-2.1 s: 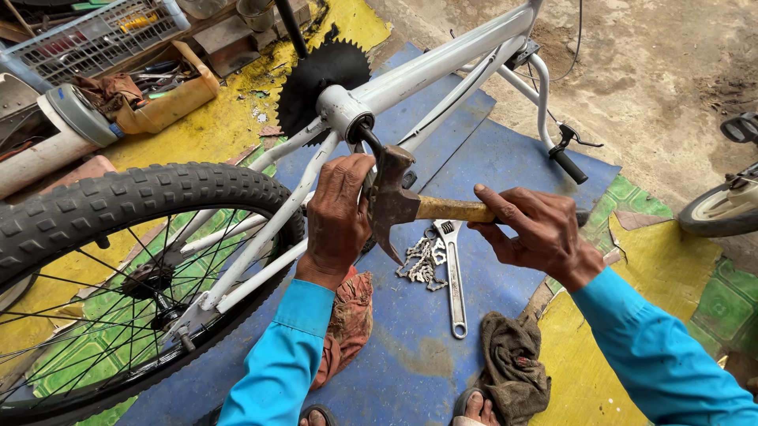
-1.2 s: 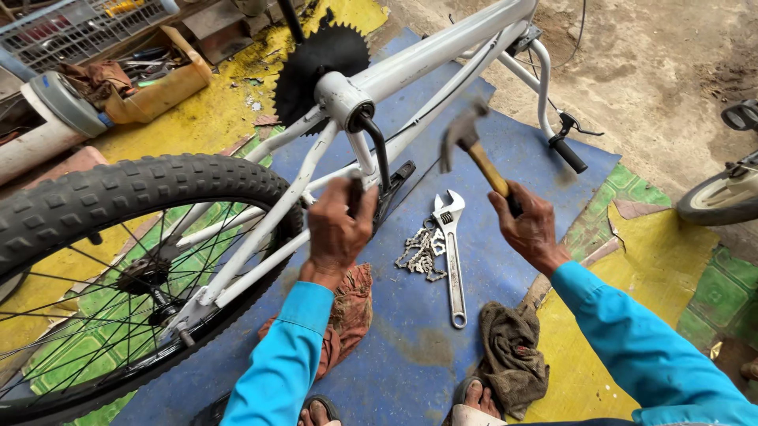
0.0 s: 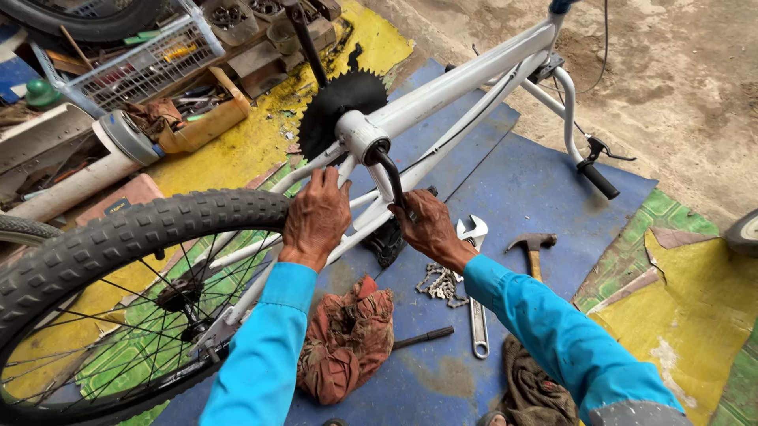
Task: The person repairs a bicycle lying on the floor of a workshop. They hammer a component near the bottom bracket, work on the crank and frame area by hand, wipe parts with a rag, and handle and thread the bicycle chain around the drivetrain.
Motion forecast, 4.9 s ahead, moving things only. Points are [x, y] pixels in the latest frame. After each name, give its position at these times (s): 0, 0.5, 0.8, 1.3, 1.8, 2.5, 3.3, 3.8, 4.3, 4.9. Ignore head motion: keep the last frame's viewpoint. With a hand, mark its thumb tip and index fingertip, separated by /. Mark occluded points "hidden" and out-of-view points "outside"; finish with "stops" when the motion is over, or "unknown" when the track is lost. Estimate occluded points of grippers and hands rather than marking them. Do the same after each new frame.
left hand: [348, 188]/[335, 184] [348, 186]/[334, 183] [366, 170]/[338, 174] [369, 153]/[343, 170] [368, 160]/[346, 169] [365, 160]/[342, 172] [363, 156]/[343, 166] [369, 163]/[346, 167] [335, 148]/[343, 169] [309, 127]/[319, 117]
right hand: [392, 209]/[398, 202] [391, 208]/[396, 201] [393, 207]/[400, 198] [396, 204]/[401, 195] [426, 175]/[427, 162] [386, 210]/[390, 204] [405, 193]/[411, 185] [416, 186]/[420, 180] [362, 225]/[363, 222] [394, 341]/[376, 317]

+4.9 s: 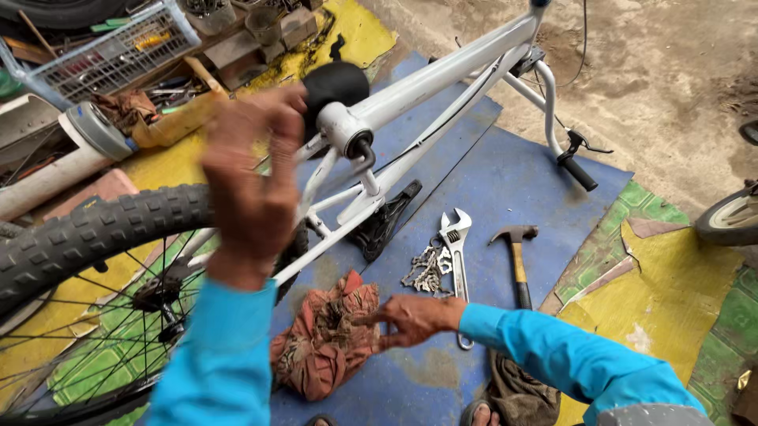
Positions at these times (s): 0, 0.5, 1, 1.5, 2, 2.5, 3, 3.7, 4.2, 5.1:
dirty red rag: [327, 336] [327, 336] [327, 336] [327, 336] [302, 348] [353, 297] [348, 325] stops
left hand: [289, 120]/[299, 109] [318, 143]/[306, 129] [317, 175]/[313, 147] [362, 193]/[367, 165] [361, 295]/[348, 273] [318, 279]/[338, 285] [350, 203]/[337, 200] [351, 153]/[331, 156] stops
right hand: [380, 335]/[362, 311] [430, 143]/[395, 106] [447, 269]/[439, 255] [406, 260]/[401, 238] [344, 328]/[337, 303] [334, 313]/[330, 305] [342, 239]/[338, 220] [334, 231]/[336, 229] [331, 233]/[332, 232] [363, 220]/[369, 214]

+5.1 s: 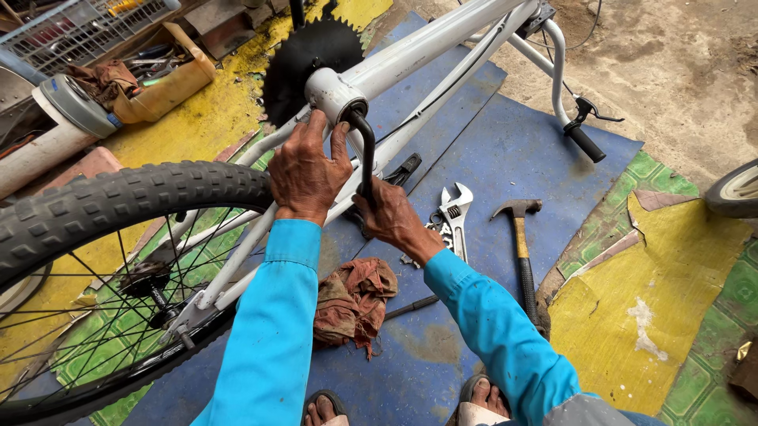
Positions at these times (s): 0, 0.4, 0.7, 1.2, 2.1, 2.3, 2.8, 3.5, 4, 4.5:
dirty red rag: [352, 303] [352, 303] [352, 303] [352, 303] [352, 303] [328, 320] [357, 279] [315, 271] [304, 269] [346, 251]
left hand: [345, 128]/[327, 129] [337, 122]/[315, 114] [299, 123]/[286, 120] [320, 114]/[307, 111] [370, 244]/[342, 228] [356, 293]/[328, 267] [348, 238]/[345, 243] [286, 214]/[304, 221] [237, 224]/[263, 219] [360, 237]/[359, 232]
right hand: [360, 198]/[366, 191] [357, 200]/[361, 195] [386, 192]/[379, 164] [371, 313]/[356, 304] [393, 251]/[402, 229] [367, 274]/[369, 242] [359, 228]/[358, 218] [335, 215]/[329, 209] [354, 265]/[353, 223] [361, 201]/[357, 207]

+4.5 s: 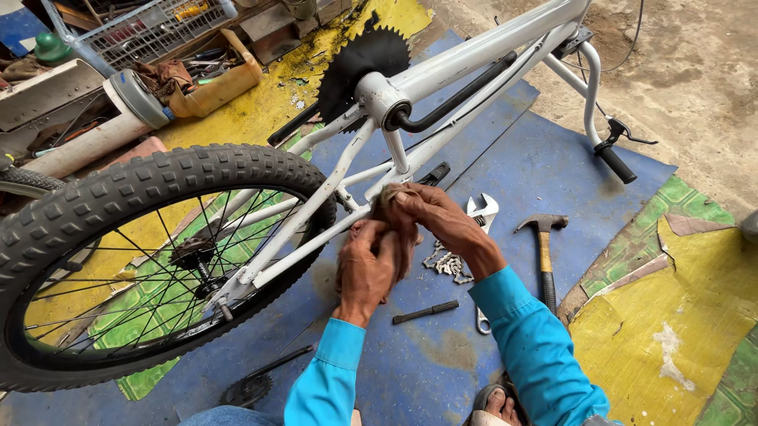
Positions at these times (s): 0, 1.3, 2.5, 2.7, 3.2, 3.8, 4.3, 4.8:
dirty red rag: [391, 231] [338, 240] [341, 250] [341, 250] [341, 250] [344, 248] [360, 255] [407, 241]
left hand: [393, 231]/[391, 226] [296, 192]/[286, 193] [271, 190]/[264, 192] [279, 185]/[269, 190] [276, 188]/[266, 191] [291, 190]/[281, 191] [313, 194]/[305, 198] [376, 232]/[364, 221]
right hand: [397, 197]/[390, 203] [337, 196]/[319, 173] [280, 292]/[261, 276] [312, 263]/[288, 225] [295, 283]/[264, 272] [310, 277]/[294, 251] [384, 206]/[382, 201] [346, 241]/[351, 234]

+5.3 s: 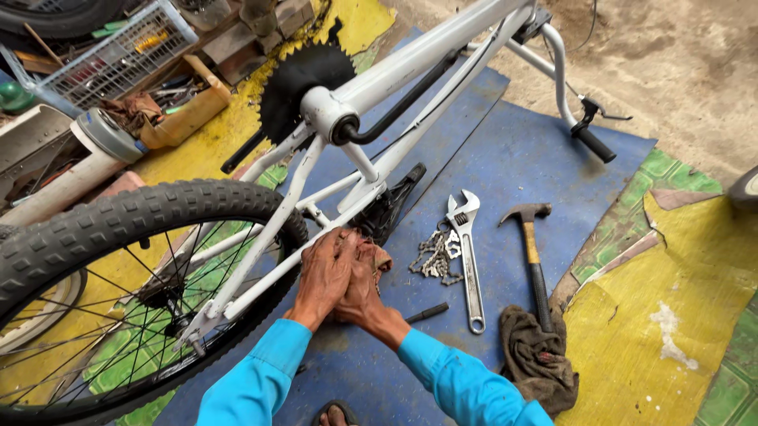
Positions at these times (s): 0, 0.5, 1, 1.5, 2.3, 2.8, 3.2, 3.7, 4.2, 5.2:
dirty red rag: [367, 263] [369, 264] [369, 264] [348, 276] [347, 289] [343, 291] [340, 286] [349, 314] stops
silver adjustable wrench: [468, 258] [468, 258] [468, 258] [468, 258] [467, 255] [464, 213] [475, 259] stops
dark metal lock nut ring: hidden hidden hidden hidden hidden hidden hidden [396, 196] [381, 168] [371, 173]
dark metal washer ring: hidden hidden hidden hidden hidden hidden hidden [400, 193] [412, 161] [394, 175]
left hand: [353, 239]/[342, 230] [355, 234]/[340, 214] [329, 224]/[336, 241] [322, 272]/[317, 279] [336, 298]/[335, 299] [341, 300]/[345, 297] [354, 293]/[360, 287] [384, 220]/[372, 205] [375, 169]/[386, 174] [362, 179]/[375, 178]
right hand: [315, 281]/[323, 262] [330, 251]/[341, 234] [334, 259]/[327, 229] [404, 232]/[402, 225] [458, 246]/[476, 245] [444, 218]/[446, 209] [441, 228]/[443, 214] [403, 194]/[408, 191] [412, 159]/[417, 157] [383, 140]/[388, 97]

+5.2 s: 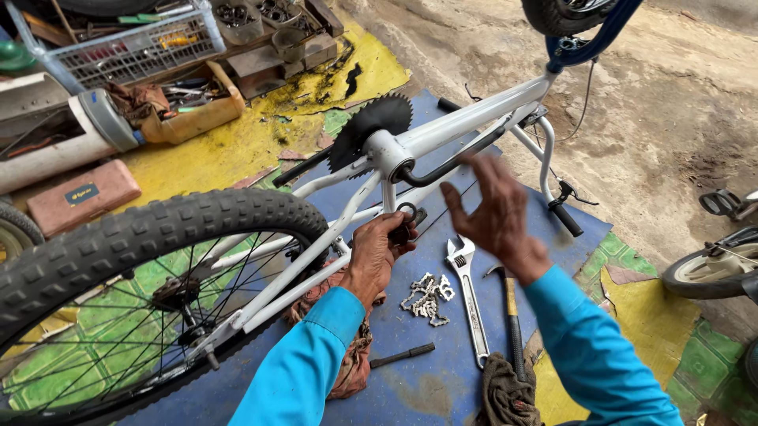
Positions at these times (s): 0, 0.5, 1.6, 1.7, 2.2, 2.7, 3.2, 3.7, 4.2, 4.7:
dark metal lock nut ring: [406, 212] [399, 224] [401, 233] [400, 233] [388, 240] [379, 238] [373, 239] stops
dark metal washer ring: [419, 216] [409, 221] [408, 223] [407, 222] [411, 233] [415, 238] [411, 234] [412, 224] [411, 204] [414, 192]
left hand: [398, 215]/[407, 216] [396, 225]/[406, 229] [398, 227]/[407, 229] [400, 228]/[408, 228] [402, 240]/[398, 223] [393, 234]/[392, 227] stops
right hand: [442, 187]/[456, 154] [399, 236]/[402, 226] [415, 234]/[411, 217] [415, 229]/[413, 222] [418, 225]/[413, 227] [412, 246]/[412, 232] [407, 238]/[408, 220] [407, 229]/[415, 213] [409, 210]/[419, 201] [410, 199]/[420, 188]

